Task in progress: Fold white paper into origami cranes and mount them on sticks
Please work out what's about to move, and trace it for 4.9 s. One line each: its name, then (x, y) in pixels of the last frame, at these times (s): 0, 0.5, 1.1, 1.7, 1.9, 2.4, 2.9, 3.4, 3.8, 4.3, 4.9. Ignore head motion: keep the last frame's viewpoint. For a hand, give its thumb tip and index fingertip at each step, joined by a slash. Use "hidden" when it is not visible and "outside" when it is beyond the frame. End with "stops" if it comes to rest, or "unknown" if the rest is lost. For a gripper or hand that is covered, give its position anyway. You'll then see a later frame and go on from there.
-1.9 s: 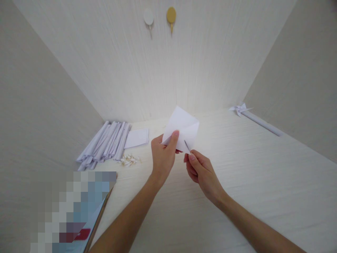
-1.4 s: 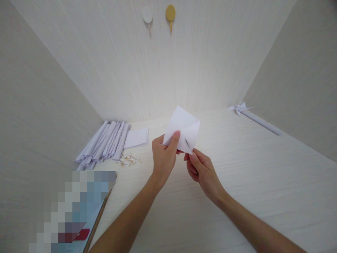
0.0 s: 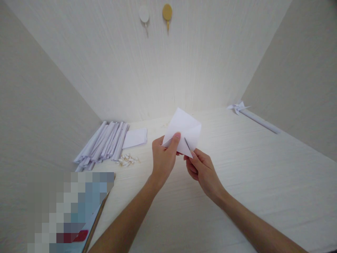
creased white paper square: (183, 131) (183, 130) (169, 122) (174, 143) (176, 145) (192, 132) (178, 125) (174, 119) (179, 122) stops
small metal thread snips: (191, 150) (191, 151) (186, 155) (195, 148) (194, 150) (203, 147) (199, 149) (186, 156) (188, 155) stops
left hand: (180, 133)/(179, 148) (180, 132)/(179, 145) (166, 125)/(166, 134) (173, 138)/(171, 139) (178, 136)/(175, 141) (190, 150)/(186, 149) (178, 136)/(179, 138) (177, 129)/(178, 133) (180, 133)/(183, 140) stops
right hand: (188, 150)/(186, 161) (188, 150)/(187, 160) (184, 152)/(182, 162) (195, 150)/(187, 150) (194, 148)/(185, 154) (204, 142)/(193, 144) (200, 145)/(189, 145) (185, 153)/(178, 160) (187, 151)/(180, 160) stops

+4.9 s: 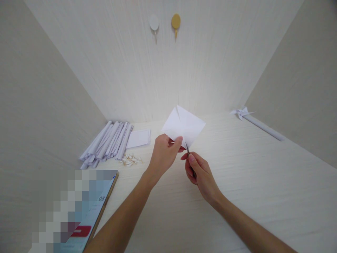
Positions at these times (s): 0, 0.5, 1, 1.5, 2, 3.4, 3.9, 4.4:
left hand: (183, 138)/(184, 143) (183, 137)/(183, 145) (184, 137)/(184, 144) (184, 138)/(185, 144) (184, 137)/(185, 144) (183, 138)/(185, 147) (184, 140)/(187, 151) (184, 141)/(187, 152)
right hand: (188, 153)/(183, 161) (187, 153)/(183, 161) (188, 153)/(185, 162) (188, 154)/(185, 163) (188, 153)/(186, 163) (188, 153)/(186, 164) (189, 152)/(186, 163) (189, 153)/(189, 165)

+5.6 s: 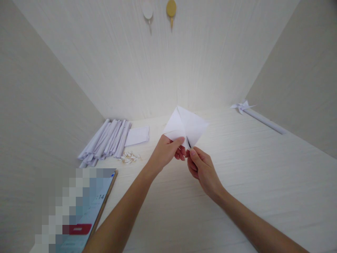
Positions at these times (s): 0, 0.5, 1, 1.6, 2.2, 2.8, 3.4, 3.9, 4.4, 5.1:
creased white paper square: (185, 127) (185, 127) (186, 129) (188, 130) (188, 130) (188, 130) (165, 121) (182, 137) (181, 131) (185, 128)
small metal thread snips: (191, 147) (191, 147) (191, 148) (192, 148) (192, 148) (193, 148) (190, 149) (199, 149) (197, 148) (201, 147)
left hand: (184, 138)/(186, 151) (183, 139)/(186, 150) (184, 141)/(185, 153) (184, 142)/(187, 154) (184, 141)/(187, 153) (185, 142)/(187, 154) (166, 133)/(167, 140) (173, 143)/(176, 142) (179, 134)/(173, 141) (183, 130)/(180, 140)
right hand: (189, 148)/(189, 160) (189, 148)/(189, 160) (189, 148)/(188, 160) (189, 148)/(189, 158) (189, 147)/(189, 158) (190, 146)/(190, 159) (189, 153)/(184, 155) (197, 143)/(190, 146) (196, 143)/(189, 146) (201, 143)/(193, 143)

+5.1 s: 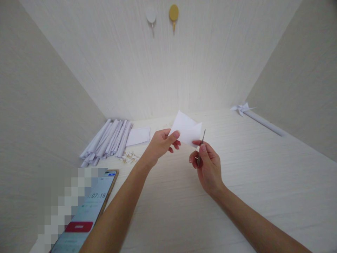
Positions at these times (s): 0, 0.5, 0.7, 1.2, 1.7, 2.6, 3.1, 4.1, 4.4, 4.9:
creased white paper square: (186, 129) (176, 120) (174, 119) (178, 120) (180, 122) stops
small metal thread snips: (201, 148) (199, 149) (194, 152) (192, 153) (189, 154) (188, 151) stops
left hand: (184, 131)/(180, 141) (178, 129)/(177, 127) (177, 127)/(175, 125) (178, 127)/(179, 129) (179, 129)/(181, 132) (179, 130)/(180, 132) (180, 130)/(181, 134) stops
right hand: (201, 144)/(193, 144) (199, 147)/(189, 146) (195, 146)/(184, 151) (191, 148)/(183, 154) (188, 150)/(181, 156) (187, 150)/(183, 158) (188, 150)/(184, 159) stops

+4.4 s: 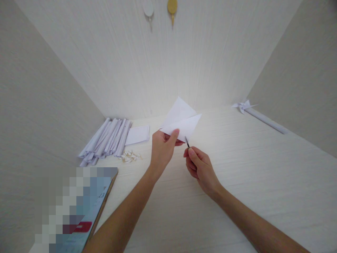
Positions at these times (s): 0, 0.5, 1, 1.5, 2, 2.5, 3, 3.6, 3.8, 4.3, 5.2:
creased white paper square: (181, 120) (180, 120) (181, 119) (186, 123) (186, 125) (186, 125) (185, 124) (184, 124) (184, 124) (184, 124) (187, 126)
left hand: (180, 128)/(181, 136) (180, 129)/(181, 134) (181, 128)/(181, 134) (183, 131)/(182, 135) (183, 131)/(184, 136) (184, 132)/(184, 137) (184, 134)/(187, 141) (186, 137)/(187, 142) (187, 137)/(187, 143) (186, 136)/(186, 142) (187, 139)/(187, 147)

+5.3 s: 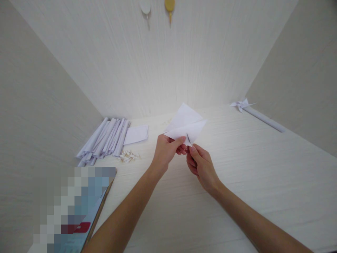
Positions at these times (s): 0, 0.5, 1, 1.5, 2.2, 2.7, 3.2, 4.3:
creased white paper square: (185, 125) (186, 125) (185, 125) (186, 128) (187, 130) (187, 128) (187, 128) (170, 145)
small metal thread snips: (190, 143) (190, 143) (190, 143) (190, 142) (191, 144) (191, 144) (191, 143) (188, 153)
left hand: (187, 137)/(186, 146) (187, 138)/(186, 146) (186, 136)/(187, 144) (185, 134)/(184, 138) (186, 135)/(186, 140) (186, 135)/(186, 141) (185, 135)/(185, 141) (176, 156)/(173, 153)
right hand: (188, 145)/(189, 155) (188, 145)/(189, 155) (187, 145)/(189, 156) (188, 145)/(187, 155) (188, 144)/(187, 154) (188, 144)/(188, 155) (188, 144)/(188, 155) (177, 154)/(184, 163)

